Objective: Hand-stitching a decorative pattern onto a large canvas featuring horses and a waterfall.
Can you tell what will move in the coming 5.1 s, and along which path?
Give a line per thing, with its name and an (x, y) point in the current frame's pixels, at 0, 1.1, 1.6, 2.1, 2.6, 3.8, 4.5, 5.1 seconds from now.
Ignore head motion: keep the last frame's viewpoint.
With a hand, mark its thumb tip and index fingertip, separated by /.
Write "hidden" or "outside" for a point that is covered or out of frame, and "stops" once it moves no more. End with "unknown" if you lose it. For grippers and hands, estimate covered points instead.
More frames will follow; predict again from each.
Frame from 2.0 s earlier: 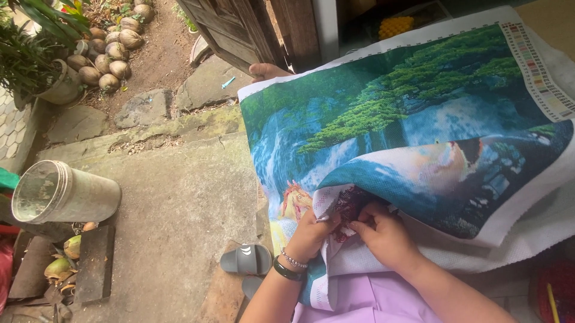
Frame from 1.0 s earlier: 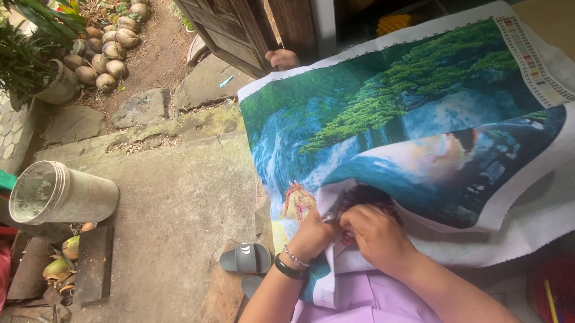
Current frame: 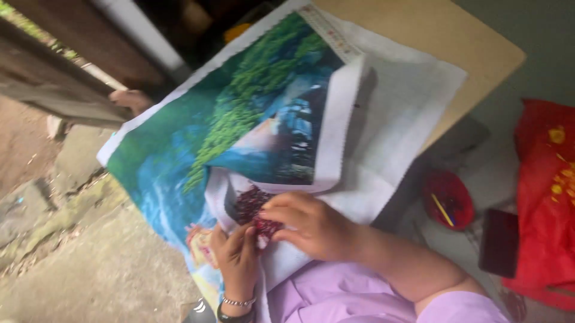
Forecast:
left hand: (251, 231)/(253, 225) (246, 225)/(241, 228) stops
right hand: (278, 231)/(268, 212) (435, 232)/(433, 223) (474, 219)/(464, 211) (454, 210)/(449, 199) (461, 177)/(458, 180) (464, 201)/(464, 198) (446, 195)/(443, 192) (451, 208)/(462, 215)

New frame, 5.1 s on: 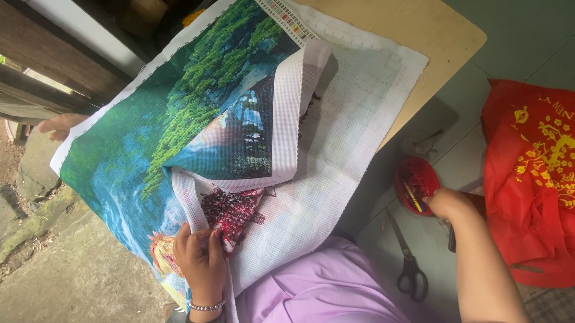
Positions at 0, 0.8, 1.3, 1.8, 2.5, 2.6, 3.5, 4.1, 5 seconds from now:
black binder clip with red cord and threader: hidden (378, 155) (461, 170) hidden hidden hidden (420, 170) (413, 172) (412, 172)
right hand: (423, 196)/(435, 201) (387, 134)/(387, 150) (464, 163)/(460, 163) (417, 175)/(419, 180) (398, 192)/(396, 187) (400, 187)/(399, 185) (423, 172)/(430, 173) (416, 172)/(418, 170) (419, 171)/(423, 173)

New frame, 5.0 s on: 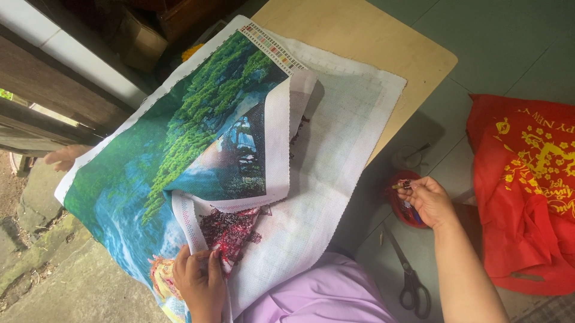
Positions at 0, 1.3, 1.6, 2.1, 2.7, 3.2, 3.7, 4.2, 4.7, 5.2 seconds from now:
black binder clip with red cord and threader: (404, 186) hidden (389, 219) (387, 215) (387, 215) (387, 215) (385, 216) (383, 226) (379, 243) (376, 239)
left hand: (215, 255)/(209, 256) (216, 255)/(211, 256) (216, 255)/(211, 255) (214, 256)/(210, 256) (215, 255)/(210, 257) (216, 255)/(210, 256) (220, 256)/(211, 251) (367, 264)/(365, 231) (388, 261)/(382, 229) (373, 244)/(372, 241)
right hand: (411, 184)/(415, 186) (402, 214)/(398, 215) (393, 231)/(394, 229) (396, 204)/(395, 185) (433, 193)/(434, 185) (426, 203)/(429, 188) (398, 218)/(391, 213) (413, 225)/(417, 235) (388, 244)/(390, 251) (404, 236)/(397, 239)

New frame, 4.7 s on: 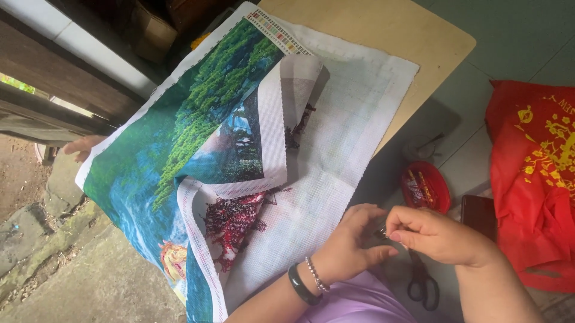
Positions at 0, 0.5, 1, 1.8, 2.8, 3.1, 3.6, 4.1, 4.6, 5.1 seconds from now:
black binder clip with red cord and threader: (382, 233) (379, 229) (437, 218) (393, 216) hidden hidden (293, 224) (320, 239) (292, 209) (294, 211)
sewing needle with thread: hidden hidden hidden hidden (282, 217) hidden hidden hidden hidden (237, 239)
left hand: (391, 251)/(386, 219) (376, 234)/(376, 231) (372, 235)/(369, 222) (377, 233)/(381, 240) (300, 254)/(303, 222) (307, 265)/(316, 248) (300, 272)/(300, 260) (214, 241)/(213, 227) (231, 245)/(238, 230) (224, 232)/(226, 232)
right hand: (392, 234)/(394, 241) (409, 227)/(402, 230) (431, 210)/(427, 217) (407, 221)/(390, 189) (402, 184)/(405, 167) (320, 253)/(300, 246) (302, 224)/(299, 232) (324, 197)/(318, 190) (299, 206)/(298, 205) (301, 206)/(299, 204)

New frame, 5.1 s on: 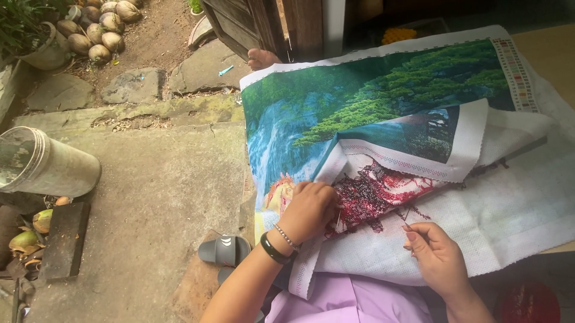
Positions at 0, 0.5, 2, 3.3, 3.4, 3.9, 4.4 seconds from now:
black binder clip with red cord and threader: (408, 235) (407, 235) (346, 225) (426, 238) (446, 231) stops
sewing needle with thread: (339, 218) hidden hidden hidden hidden (316, 240) (293, 236)
left hand: (331, 204)/(333, 205) (335, 217)/(330, 216) (336, 215)/(338, 223) (209, 227)/(213, 206) (225, 226)/(226, 215) (318, 241)/(319, 217) (291, 249)/(290, 221)
right hand: (411, 235)/(407, 232) (409, 236)/(405, 231) (348, 226)/(343, 222) (441, 212)/(441, 204) (465, 204)/(468, 196) (330, 245)/(324, 230) (320, 224)/(316, 227)

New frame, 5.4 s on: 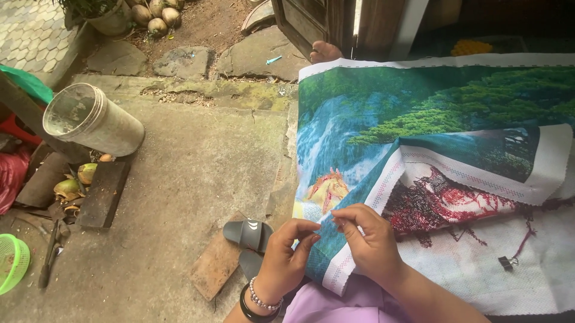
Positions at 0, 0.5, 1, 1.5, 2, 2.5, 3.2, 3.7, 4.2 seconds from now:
printed cross-stitch canvas: (442, 175) (442, 175) (442, 175) (442, 175) (442, 175) (448, 189) (428, 175) stops
black binder clip with red cord and threader: (507, 262) (507, 262) (507, 262) (507, 262) (522, 282) (537, 302) outside hidden hidden
sewing needle with thread: (322, 224) (310, 225) (315, 229) hidden hidden hidden hidden hidden hidden
left hand: (316, 235)/(319, 228) (302, 235)/(300, 218) (313, 240)/(311, 216) (312, 245)/(324, 231) (326, 243)/(329, 244) (411, 234)/(411, 237) (394, 225)/(397, 224) stops
right hand: (340, 220)/(332, 215) (332, 211)/(331, 207) (321, 226)/(324, 233) (309, 259)/(297, 242) (502, 232)/(515, 227) (512, 300)/(523, 306) outside outside outside

